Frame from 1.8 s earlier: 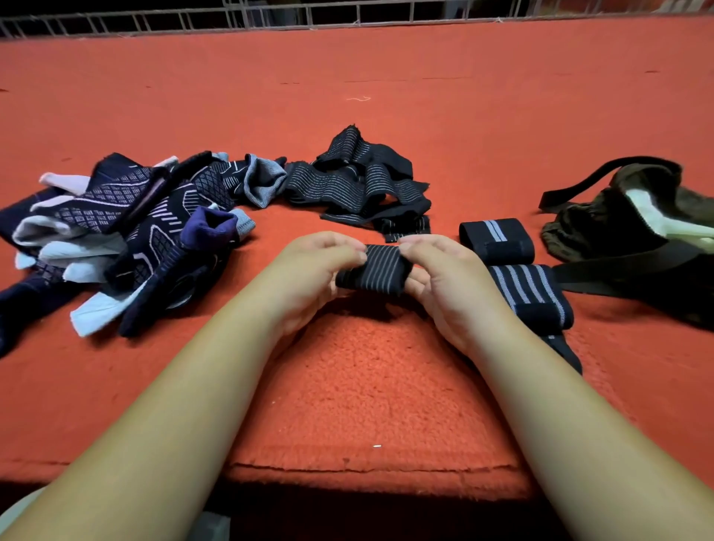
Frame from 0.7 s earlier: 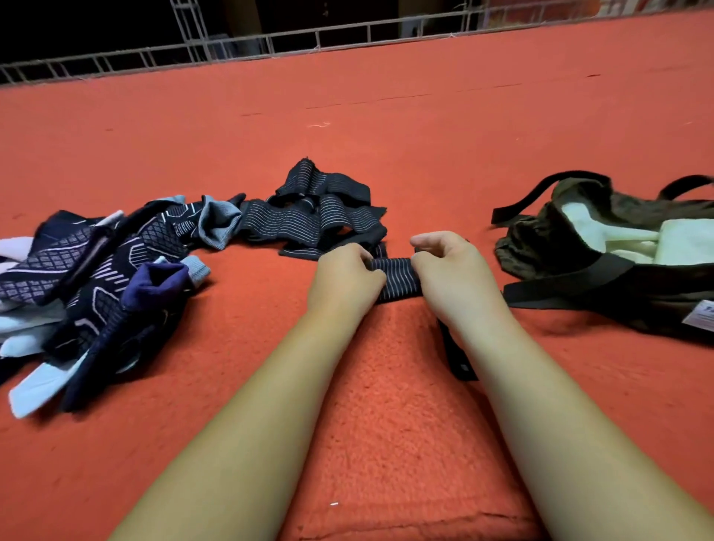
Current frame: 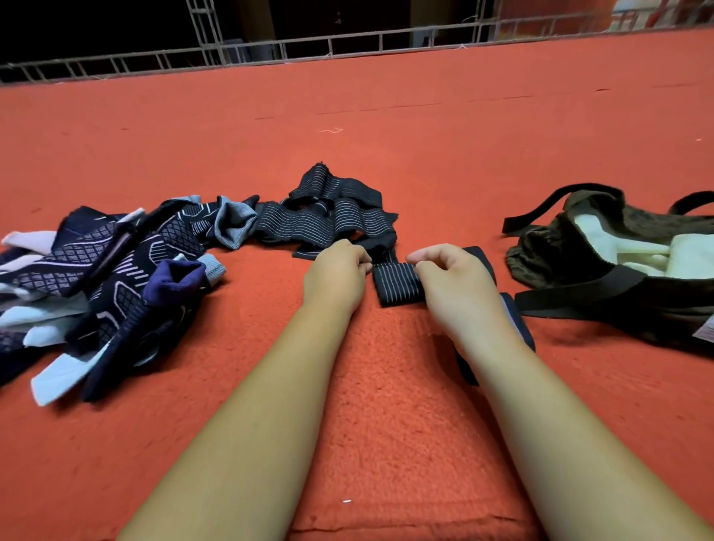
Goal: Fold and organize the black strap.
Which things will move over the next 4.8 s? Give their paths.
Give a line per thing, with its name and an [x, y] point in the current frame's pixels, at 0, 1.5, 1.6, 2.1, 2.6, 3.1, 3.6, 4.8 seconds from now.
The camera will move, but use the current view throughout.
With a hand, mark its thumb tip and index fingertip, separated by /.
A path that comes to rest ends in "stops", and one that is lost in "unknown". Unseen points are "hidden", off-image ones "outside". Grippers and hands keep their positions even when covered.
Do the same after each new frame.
black pinstriped strap: [366, 241] [338, 339] [352, 345] [355, 364] [354, 361] [351, 358] [351, 350] [344, 332]
left hand: [368, 262]/[369, 259] [257, 258]/[265, 266] [255, 253]/[263, 259] [308, 286]/[307, 289] [323, 310]/[322, 302] [313, 287]/[301, 284] [313, 311]/[317, 299] [309, 304]/[314, 289]
right hand: [426, 265]/[410, 260] [315, 311]/[303, 320] [325, 306]/[311, 319] [352, 301]/[327, 294] [366, 284]/[336, 293] [349, 318]/[323, 289] [344, 304]/[334, 301] [346, 305]/[336, 308]

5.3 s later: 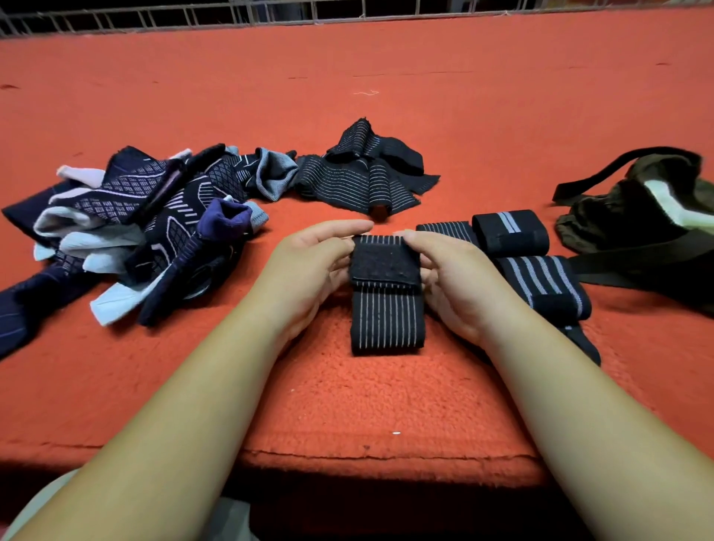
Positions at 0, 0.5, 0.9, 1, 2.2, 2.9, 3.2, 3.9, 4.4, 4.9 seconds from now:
black pinstriped strap: [386, 292] [386, 276] [382, 265] [382, 265] [380, 247] [395, 226] [436, 211] [443, 226] stops
black pinstriped strap: [346, 182] [346, 182] [346, 182] [346, 182] [346, 182] [346, 182] [346, 182] [346, 182] [351, 217] [359, 280]
left hand: [349, 254]/[370, 236] [368, 258]/[371, 251] [351, 236]/[364, 233] [349, 236]/[362, 232] [366, 260]/[366, 242] [381, 235]/[386, 224] [425, 212]/[419, 209] [380, 234]/[382, 223] [345, 195]/[345, 197] [367, 291]/[370, 289]
right hand: [405, 237]/[388, 246] [399, 238]/[394, 237] [399, 242]/[384, 251] [400, 242]/[385, 249] [411, 224]/[391, 243] [424, 237]/[424, 227] [483, 217]/[476, 204] [477, 210]/[467, 202] [424, 223]/[414, 215] [386, 263]/[379, 258]

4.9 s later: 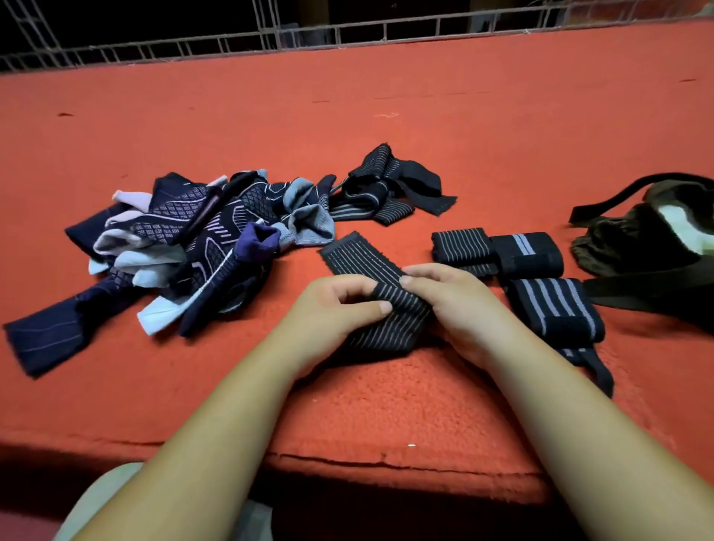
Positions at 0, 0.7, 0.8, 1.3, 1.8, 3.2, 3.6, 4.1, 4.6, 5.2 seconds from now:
black pinstriped strap: [377, 299] [395, 312] [403, 314] [398, 326] [414, 327] [411, 315] [413, 310] [413, 321] [408, 317] [403, 304]
left hand: [384, 310]/[387, 308] [345, 263]/[342, 246] [345, 263]/[346, 254] [354, 252]/[348, 247] [369, 261]/[372, 253] [374, 248]/[376, 234] [381, 266]/[382, 249] [377, 266]/[392, 263] [389, 264]/[388, 252] [382, 253]/[381, 249]
right hand: [403, 284]/[396, 278] [416, 305]/[393, 288] [424, 307]/[396, 291] [393, 295]/[412, 319] [414, 274]/[399, 276] [414, 267]/[401, 271] [422, 264]/[412, 255] [432, 253]/[417, 249] [419, 259]/[411, 253] [412, 266]/[406, 277]

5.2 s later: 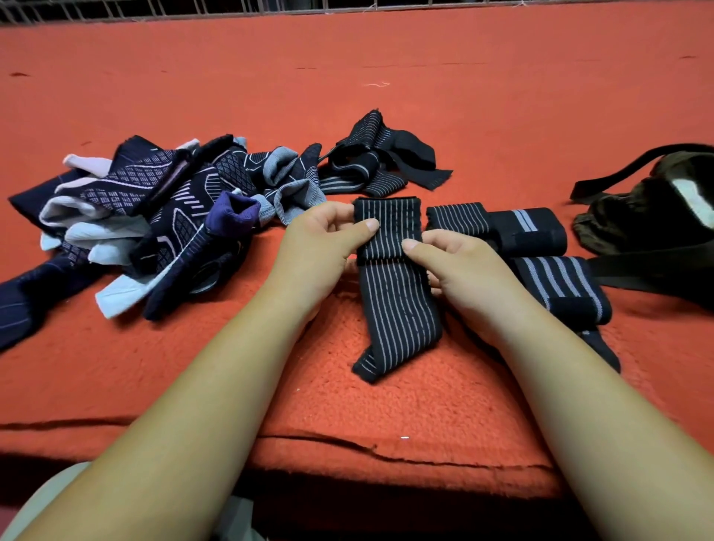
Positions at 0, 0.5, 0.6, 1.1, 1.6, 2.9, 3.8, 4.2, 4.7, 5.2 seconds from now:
black pinstriped strap: [395, 283] [404, 272] [401, 272] [403, 273] [403, 282] [406, 253] [417, 241] [447, 208] [521, 238] [508, 283]
left hand: [373, 226]/[372, 222] [377, 241]/[387, 231] [371, 237]/[383, 229] [371, 238]/[388, 224] [367, 239]/[384, 223] [384, 253]/[388, 238] [385, 241]/[390, 225] [397, 225]/[391, 209] [448, 244]/[435, 239] [458, 279]/[436, 278]
right hand: [406, 241]/[399, 254] [421, 227]/[404, 239] [429, 226]/[406, 240] [430, 232]/[410, 228] [416, 241]/[411, 222] [428, 224]/[408, 235] [423, 245]/[425, 208] [445, 219]/[451, 196] [500, 227]/[497, 228] [496, 265]/[490, 253]

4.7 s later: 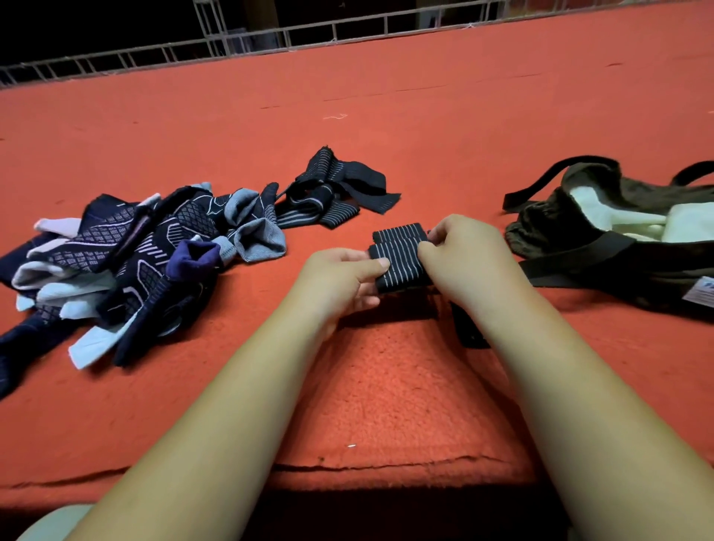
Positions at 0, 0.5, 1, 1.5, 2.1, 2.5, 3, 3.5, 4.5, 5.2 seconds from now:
black pinstriped strap: [399, 264] [409, 299] [403, 281] [403, 281] [403, 281] [403, 281] hidden hidden hidden hidden
black pinstriped strap: [321, 175] [321, 175] [321, 175] [321, 175] [326, 233] [325, 303] [346, 308] [343, 343] [332, 290] [337, 295]
black wrap with wide gray stripes: [341, 191] [341, 191] [341, 191] [341, 191] [305, 203] [292, 218] stops
left hand: [387, 265]/[377, 261] [403, 294]/[384, 296] [346, 235]/[352, 227] [337, 226]/[340, 206] [306, 241]/[312, 217] [299, 265]/[316, 258] [327, 250]/[359, 233] [335, 305]/[324, 289] [294, 219]/[290, 215] [293, 219]/[289, 215]
right hand: [429, 245]/[429, 245] [435, 278]/[430, 267] [403, 238]/[398, 240] [404, 239]/[396, 242] [341, 273]/[353, 202] [359, 299]/[338, 311] [353, 274]/[365, 257] [339, 293]/[340, 274] [331, 262]/[339, 246] [344, 253]/[357, 260]

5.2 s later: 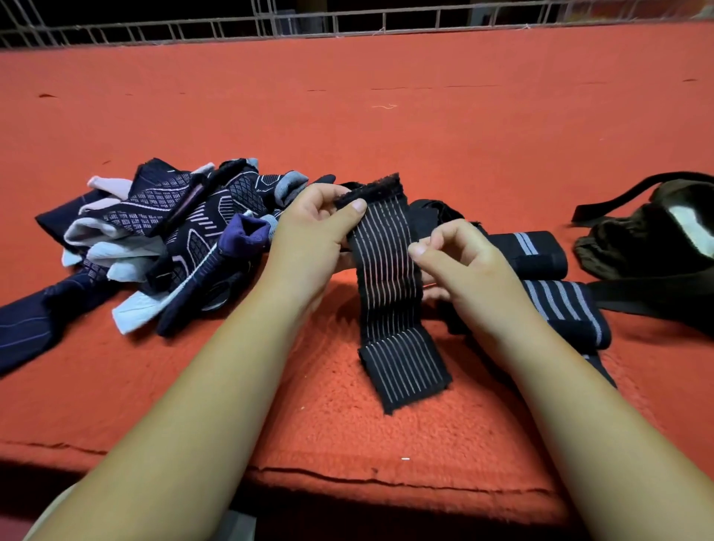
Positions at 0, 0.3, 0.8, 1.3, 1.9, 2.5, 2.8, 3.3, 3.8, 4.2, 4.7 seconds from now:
black pinstriped strap: [390, 292] [394, 295] [408, 309] [410, 312] [409, 307] [411, 304] [411, 303] [410, 301] [411, 314] [409, 305] [413, 294]
left hand: [359, 206]/[355, 201] [367, 207]/[364, 201] [390, 265]/[396, 249] [391, 277]/[398, 258] [390, 252]/[380, 231] [381, 236]/[387, 230] [391, 256]/[395, 240] [379, 252]/[381, 238] [376, 246]/[393, 230] [391, 249]/[396, 240] [391, 255]/[398, 235]
right hand: [413, 249]/[424, 258] [411, 257]/[407, 271] [427, 244]/[417, 238] [438, 244]/[420, 236] [417, 262]/[417, 234] [422, 261]/[414, 247] [419, 259]/[414, 240] [433, 244]/[418, 225] [431, 250]/[425, 232] [430, 245]/[427, 224] [431, 240]/[419, 235]

